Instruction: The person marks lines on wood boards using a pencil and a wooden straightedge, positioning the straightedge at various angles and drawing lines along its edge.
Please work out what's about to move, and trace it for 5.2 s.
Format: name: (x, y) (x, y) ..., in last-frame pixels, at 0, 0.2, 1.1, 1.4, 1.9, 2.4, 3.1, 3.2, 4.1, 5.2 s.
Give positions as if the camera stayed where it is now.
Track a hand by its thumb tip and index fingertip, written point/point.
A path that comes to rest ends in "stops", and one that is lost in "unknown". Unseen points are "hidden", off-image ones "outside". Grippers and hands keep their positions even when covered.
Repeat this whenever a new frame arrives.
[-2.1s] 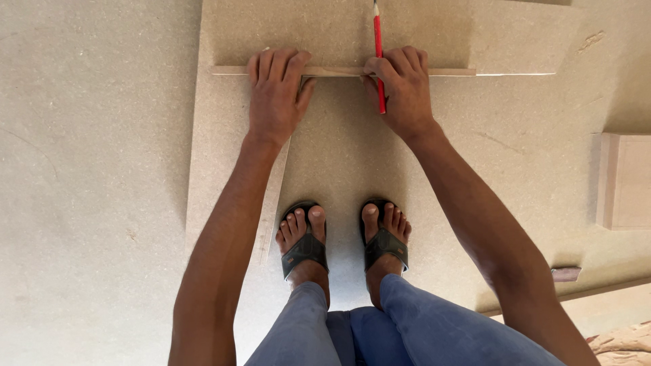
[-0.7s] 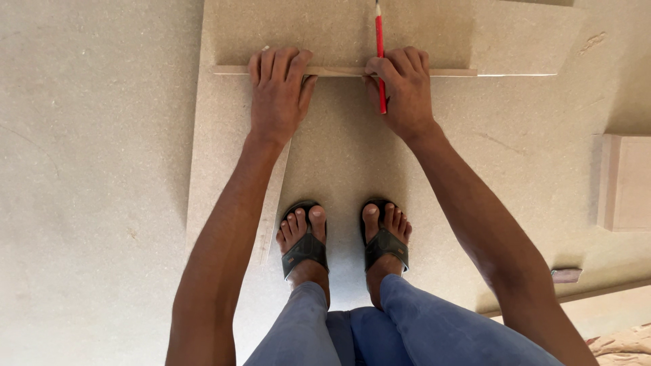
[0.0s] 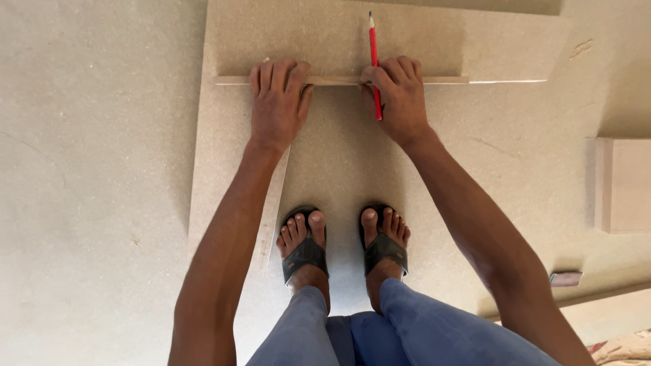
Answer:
red pencil: (374, 66) (374, 67) (370, 52) (354, 52) (357, 52) (312, 47) (357, 47) (346, 46) (366, 67) (403, 85)
thin wooden straightedge: (342, 80) (341, 81) (343, 81) (342, 83) (341, 83) (342, 82) (343, 81) (342, 81) (339, 79) (366, 91)
large L-shaped MDF board: (336, 41) (336, 41) (336, 41) (336, 41) (336, 41) (336, 41) (336, 41) (336, 41) (336, 41) (167, 80)
left hand: (311, 88)/(307, 67) (321, 110)/(321, 81) (319, 118)/(321, 79) (324, 118)/(320, 79) (319, 119)/(319, 80) (321, 118)/(320, 81) (323, 115)/(323, 79) (322, 116)/(323, 80) (316, 116)/(304, 78) (205, 127)/(182, 98)
right hand: (364, 88)/(365, 78) (363, 88)/(365, 77) (361, 54)/(354, 34) (344, 57)/(336, 44) (345, 65)/(338, 57) (301, 63)/(293, 61) (355, 62)/(365, 64) (342, 62)/(354, 67) (354, 93)/(358, 68) (388, 94)/(386, 88)

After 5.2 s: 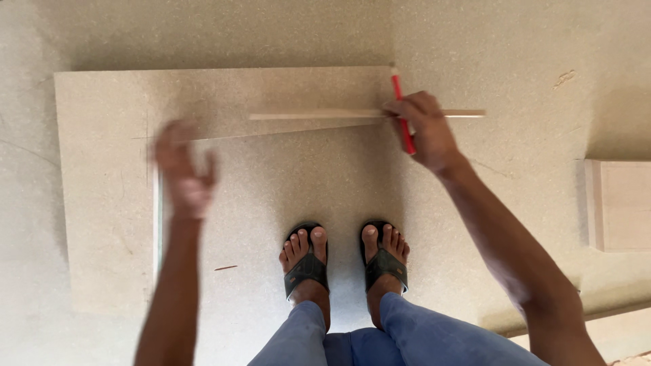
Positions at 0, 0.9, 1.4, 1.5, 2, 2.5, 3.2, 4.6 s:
red pencil: (402, 109) (392, 116) (394, 118) (394, 118) (393, 120) (395, 119) (395, 120) (408, 92)
left hand: (217, 146)/(198, 119) (318, 131)/(323, 118) (322, 132)/(324, 118) (323, 133)/(324, 119) (325, 131)/(324, 120) (325, 132)/(323, 120) (356, 156)/(363, 122) (356, 156)/(365, 124)
right hand: (388, 117)/(386, 112) (379, 126)/(381, 119) (381, 125)/(383, 120) (380, 125)/(382, 121) (382, 128)/(381, 122) (381, 127)/(382, 122) (380, 129)/(381, 120) (402, 106)/(408, 112)

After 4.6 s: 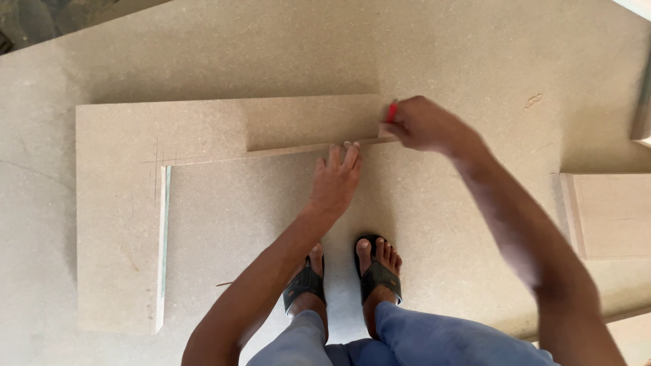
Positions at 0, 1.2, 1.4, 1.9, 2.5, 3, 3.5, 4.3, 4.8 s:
red pencil: (391, 117) (380, 113) (359, 121) (377, 119) (383, 139) (392, 135) (412, 146) (338, 163) (293, 109)
thin wooden straightedge: (352, 144) (346, 145) (345, 145) (348, 144) (348, 142) (379, 105) (389, 127) (296, 141) (260, 119)
large L-shaped MDF board: (193, 131) (193, 131) (193, 131) (193, 131) (193, 131) (195, 118) (247, 150) (169, 93) (248, 146)
left hand: (347, 175)/(354, 145) (349, 173)/(352, 146) (349, 174)/(352, 147) (348, 173)/(353, 144) (331, 164)/(330, 132) (278, 113)/(249, 76) (343, 188)/(307, 154) (236, 173)/(211, 135) (212, 196)/(192, 181)
right hand: (386, 130)/(392, 134) (377, 118)/(377, 118) (351, 130)/(354, 128) (370, 128)/(377, 131) (379, 145)/(375, 132) (385, 132)/(391, 115) (408, 145)/(411, 115) (325, 165)/(326, 155) (287, 119)/(280, 110)

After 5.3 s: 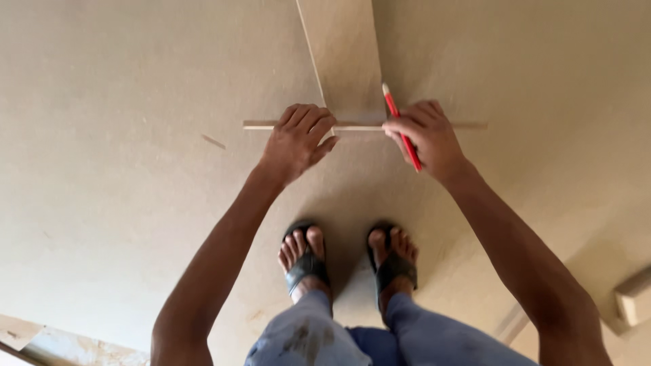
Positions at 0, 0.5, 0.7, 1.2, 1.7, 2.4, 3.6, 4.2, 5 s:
red pencil: (402, 127) (395, 146) (397, 145) (395, 145) (396, 145) (396, 145) (395, 145) (395, 145) (436, 159)
thin wooden straightedge: (364, 126) (360, 143) stops
left hand: (333, 141)/(331, 124) (341, 147)/(336, 138) (340, 147)/(335, 140) (339, 148)/(335, 143) (340, 147)/(336, 142) (342, 150)/(336, 141) (353, 172)/(361, 151) (364, 177)/(360, 144) (363, 187)/(361, 161)
right hand: (391, 136)/(390, 128) (384, 148)/(387, 144) (383, 146)/(386, 144) (380, 150)/(387, 148) (379, 150)/(386, 148) (379, 151)/(388, 149) (381, 150)/(386, 148) (380, 149)/(387, 148) (414, 164)/(421, 154)

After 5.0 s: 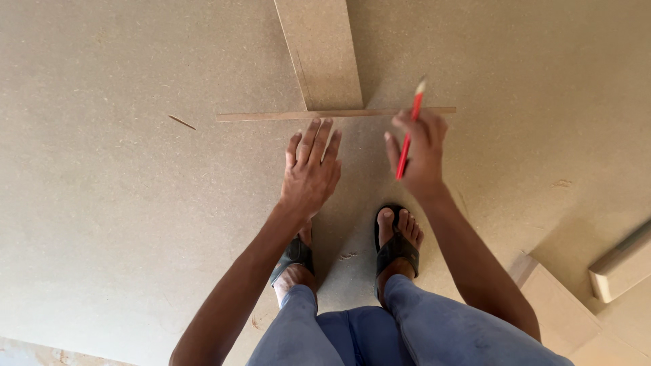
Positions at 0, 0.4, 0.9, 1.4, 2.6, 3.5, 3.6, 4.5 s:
red pencil: (411, 128) (367, 183) (362, 177) (401, 143) (344, 91) (384, 72) (374, 77) (380, 85)
left hand: (338, 163)/(335, 134) (333, 175)/(332, 153) (328, 172)/(331, 150) (334, 144)/(337, 115) (330, 159)/(338, 117) (329, 153)/(336, 113) stops
right hand: (389, 135)/(395, 122) (351, 187)/(350, 168) (350, 184)/(344, 163) (385, 140)/(386, 120) (328, 104)/(322, 100) (373, 95)/(366, 92) (361, 95)/(352, 92) (367, 102)/(369, 107)

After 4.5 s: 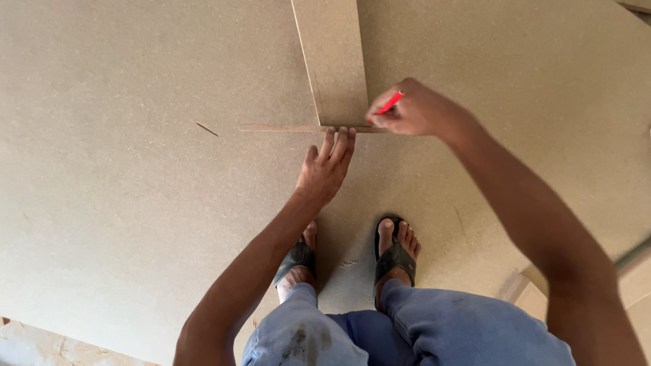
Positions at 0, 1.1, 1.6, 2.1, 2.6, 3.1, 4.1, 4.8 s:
red pencil: (386, 108) (373, 110) (394, 128) (486, 123) (481, 72) (251, 122) (124, 168) (129, 167)
thin wooden straightedge: (345, 129) (344, 128) (349, 126) (459, 83) (423, 69) (208, 130) (115, 172) (116, 174)
large L-shaped MDF board: (325, 12) (325, 12) (325, 12) outside (264, 47) (226, 97) (174, 91) (174, 91)
left hand: (338, 163)/(348, 131) (339, 161)/(348, 130) (340, 165)/(344, 133) (373, 64)/(321, 13) (225, 194)/(211, 127) (187, 175)/(167, 159) (73, 209)/(52, 205) (69, 210)/(49, 208)
right hand: (374, 121)/(375, 126) (358, 123)/(351, 122) (380, 132)/(385, 122) (467, 113)/(472, 112) (455, 81)/(462, 63) (241, 126)/(230, 118) (124, 173)/(111, 173) (126, 170)/(115, 171)

